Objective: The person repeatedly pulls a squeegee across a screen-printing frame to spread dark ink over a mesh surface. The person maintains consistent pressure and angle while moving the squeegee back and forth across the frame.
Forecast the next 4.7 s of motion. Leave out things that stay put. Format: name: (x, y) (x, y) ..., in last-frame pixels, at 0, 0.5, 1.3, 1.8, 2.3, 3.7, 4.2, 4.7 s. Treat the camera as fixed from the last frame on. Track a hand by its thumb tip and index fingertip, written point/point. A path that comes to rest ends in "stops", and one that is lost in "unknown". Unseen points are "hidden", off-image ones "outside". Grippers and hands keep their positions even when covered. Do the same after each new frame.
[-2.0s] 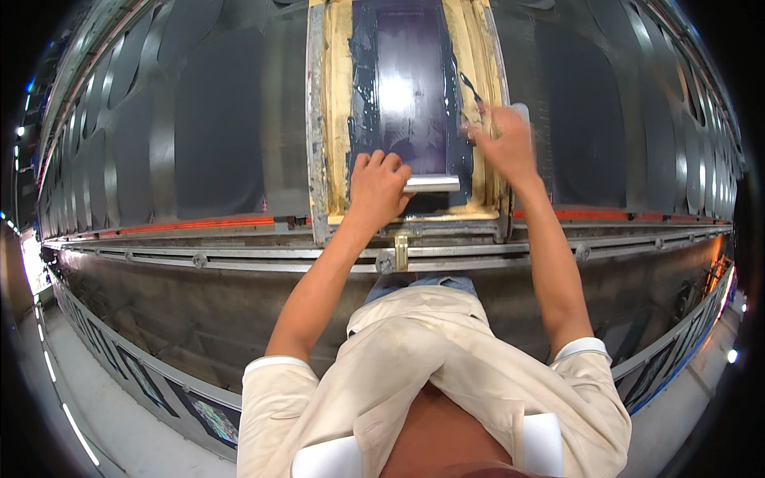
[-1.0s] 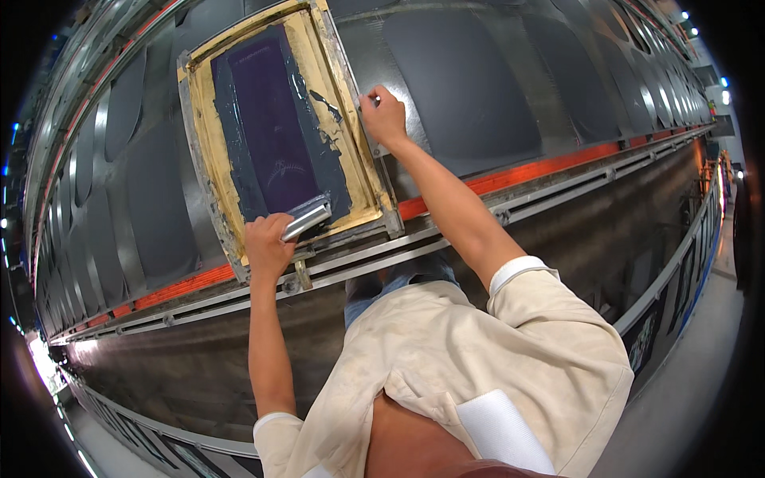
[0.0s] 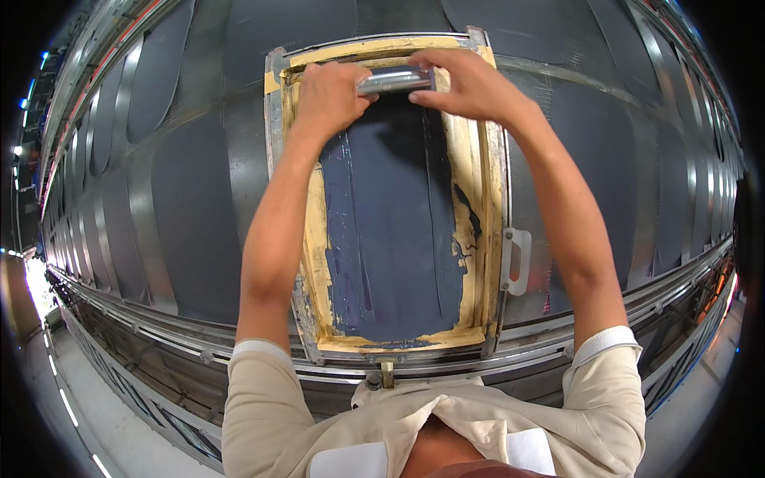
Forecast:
metal-handled squeegee: (388, 81) (388, 75) (408, 214) (388, 43) (407, 228) (244, 327) (231, 262) (213, 89)
yellow-edged screen-printing frame: (390, 197) (390, 197) (390, 197) (390, 197) (390, 197) (240, 198) (257, 196) (255, 204)
left hand: (368, 95)/(369, 81) (376, 102)/(372, 83) (391, 221)/(389, 216) (375, 62)/(370, 49) (393, 236)/(390, 231) (240, 330)/(237, 325) (220, 264)/(223, 258) (206, 107)/(205, 94)
right hand: (418, 89)/(418, 62) (409, 93)/(420, 81) (426, 222)/(435, 211) (407, 58)/(415, 47) (422, 237)/(428, 226) (320, 205)/(330, 204) (339, 215)/(352, 212) (226, 95)/(233, 74)

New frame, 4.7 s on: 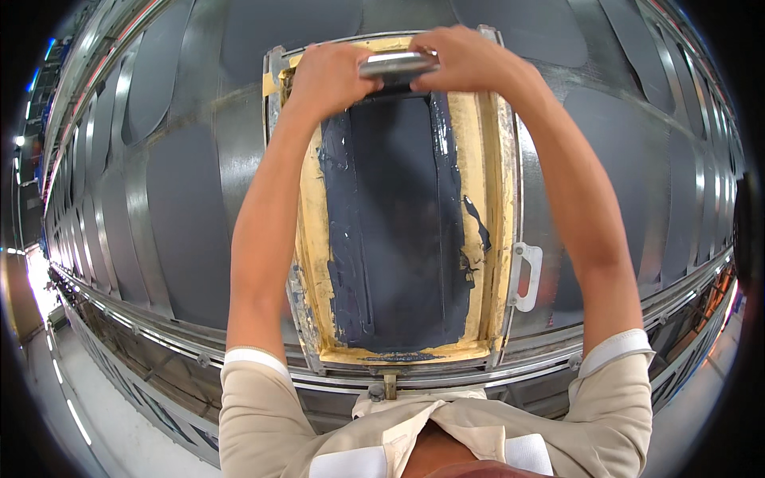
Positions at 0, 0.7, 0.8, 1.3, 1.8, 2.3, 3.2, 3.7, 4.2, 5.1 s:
metal-handled squeegee: (392, 66) (416, 282) (416, 325) (401, 102) (397, 67) (414, 321) (294, 326) (225, 343) (189, 208) (198, 209)
yellow-edged screen-printing frame: (394, 201) (394, 201) (394, 201) (394, 201) (394, 201) (394, 201) (282, 209) (206, 234) (211, 231) (211, 231)
left hand: (375, 84)/(371, 67) (397, 286)/(395, 282) (397, 322)/(398, 321) (384, 121)/(377, 108) (385, 88)/(380, 74) (396, 318)/(397, 314) (287, 327)/(287, 323) (217, 341)/(216, 339) (179, 211)/(181, 206) (192, 217)/(189, 208)
right hand: (421, 79)/(423, 57) (439, 283)/(439, 276) (437, 320)/(437, 315) (424, 119)/(429, 105) (418, 85)/(420, 70) (428, 331)/(433, 310) (407, 219)/(417, 217) (275, 228)/(291, 226) (250, 216)/(268, 202) (208, 216)/(209, 206)

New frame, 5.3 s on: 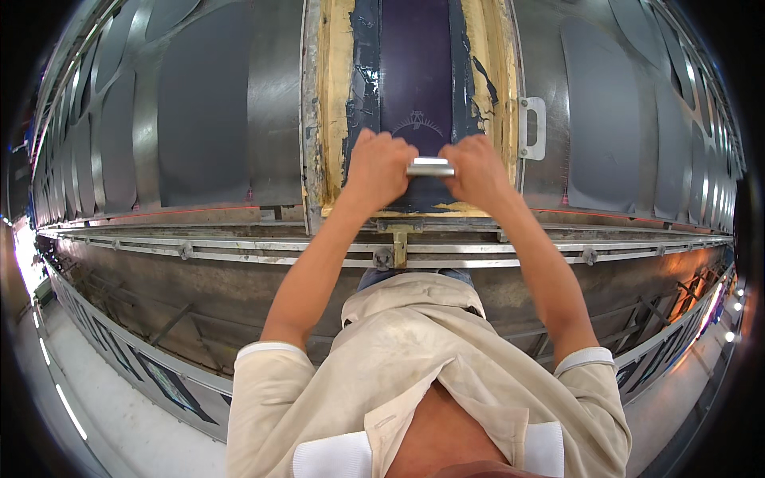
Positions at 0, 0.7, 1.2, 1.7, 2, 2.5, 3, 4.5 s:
metal-handled squeegee: (427, 167) outside (426, 2) (429, 176) (430, 175) (255, 174) (225, 211) (232, 140)
yellow-edged screen-printing frame: (415, 81) (415, 81) (415, 81) (415, 81) (413, 81) (258, 83) (231, 99) (246, 92)
left hand: (405, 166)/(408, 164) outside (411, 14)/(406, 5) (408, 179)/(412, 171) (407, 179)/(413, 169) (248, 180)/(247, 173) (216, 215)/(218, 206) (222, 150)/(219, 141)
right hand: (444, 172)/(445, 160) outside (439, 15)/(442, 8) (459, 164)/(465, 144) (532, 86)/(538, 91) (369, 64)/(379, 66) (320, 67)/(332, 70) (247, 145)/(243, 135)

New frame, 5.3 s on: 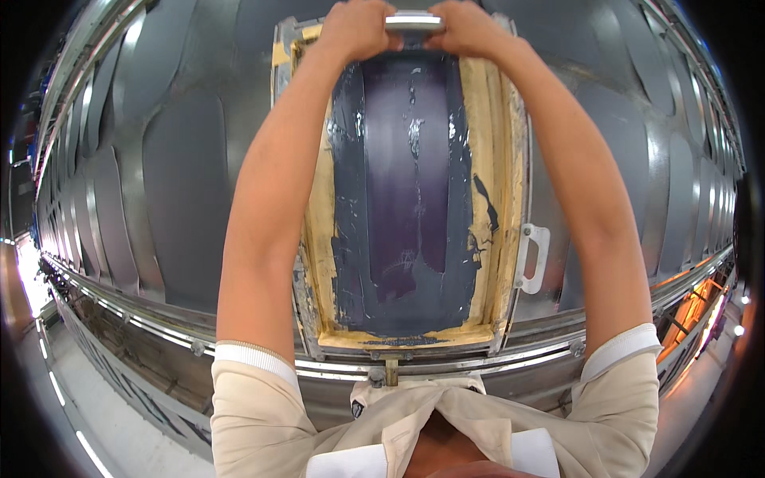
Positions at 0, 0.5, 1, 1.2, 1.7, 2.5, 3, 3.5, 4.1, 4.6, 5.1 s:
metal-handled squeegee: (412, 23) (421, 125) (422, 311) (420, 312) (302, 308) (211, 302) (182, 109) (177, 224) (219, 275) (166, 265) (157, 272)
yellow-edged screen-printing frame: (404, 179) (404, 179) (404, 179) (405, 179) (291, 181) (212, 200) (201, 208) stops
left hand: (399, 44)/(392, 26) (407, 143)/(400, 122) (404, 313)/(404, 306) (401, 316)/(403, 305) (290, 311)/(290, 301) (203, 300)/(202, 294) (180, 118)/(174, 113) (170, 220)/(174, 215) (209, 266)/(217, 273) (177, 275)/(170, 274) (167, 282)/(160, 279)
right hand: (428, 45)/(429, 30) (439, 141)/(442, 123) (468, 282)/(480, 252) (539, 196)/(545, 191) (424, 198)/(432, 196) (291, 223)/(308, 205) (189, 471)/(167, 459) (137, 452)/(129, 455) (313, 406)/(314, 390) (437, 342)/(438, 337) (424, 361)/(428, 352)

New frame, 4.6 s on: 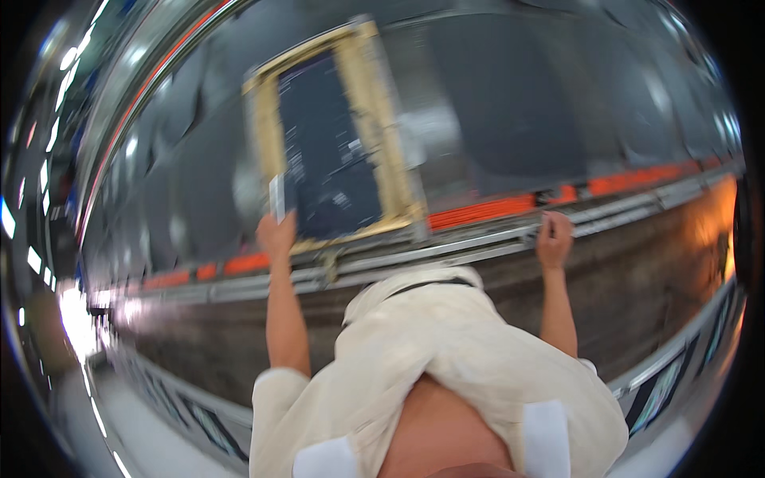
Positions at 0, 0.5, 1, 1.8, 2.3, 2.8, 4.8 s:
metal-handled squeegee: (280, 206) (264, 220) (295, 213) (318, 53) (330, 96) (350, 209) (326, 214)
yellow-edged screen-printing frame: (327, 141) (327, 141) (327, 141) (327, 141) (327, 141) (327, 141) (309, 149)
left hand: (293, 212)/(281, 218) (275, 228)/(266, 230) (310, 219)/(299, 222) (310, 65)/(308, 58) (322, 108)/(318, 102) (338, 216)/(337, 208) (314, 221)/(315, 212)
right hand: (546, 218)/(546, 215) (543, 234)/(543, 230) (554, 224)/(552, 227) (330, 58)/(333, 50) (342, 101)/(343, 94) (370, 210)/(362, 201) (416, 105)/(426, 108)

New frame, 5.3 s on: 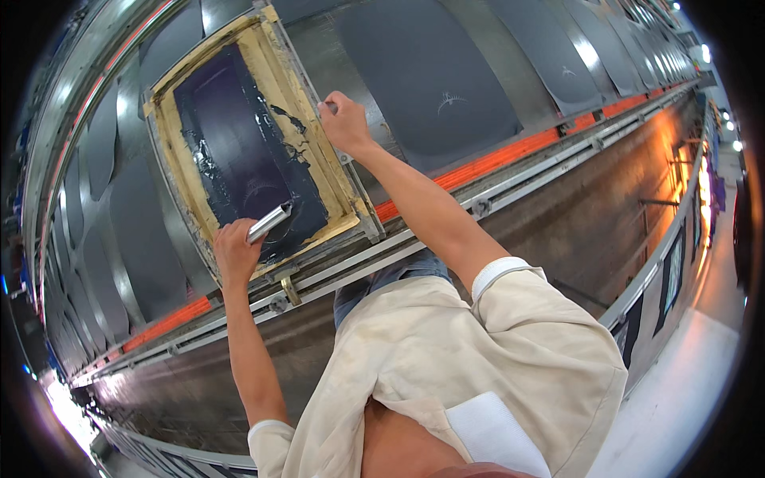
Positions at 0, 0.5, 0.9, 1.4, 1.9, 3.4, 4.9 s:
metal-handled squeegee: (262, 227) (294, 254) (235, 105) (221, 58) (270, 154) (282, 170) (200, 301)
yellow-edged screen-printing frame: (249, 152) (266, 152) (270, 149) (270, 149) (270, 149) (270, 149) (182, 206)
left hand: (263, 235)/(259, 229) (278, 259)/(282, 247) (225, 117)/(228, 108) (220, 73)/(214, 68) (261, 166)/(257, 163) (271, 183)/(267, 177) (197, 304)/(192, 297)
right hand: (324, 105)/(328, 107) (343, 101)/(351, 99) (334, 93)/(342, 85) (235, 59)/(237, 48) (286, 154)/(283, 145) (295, 171)/(295, 159) (218, 164)/(229, 160)

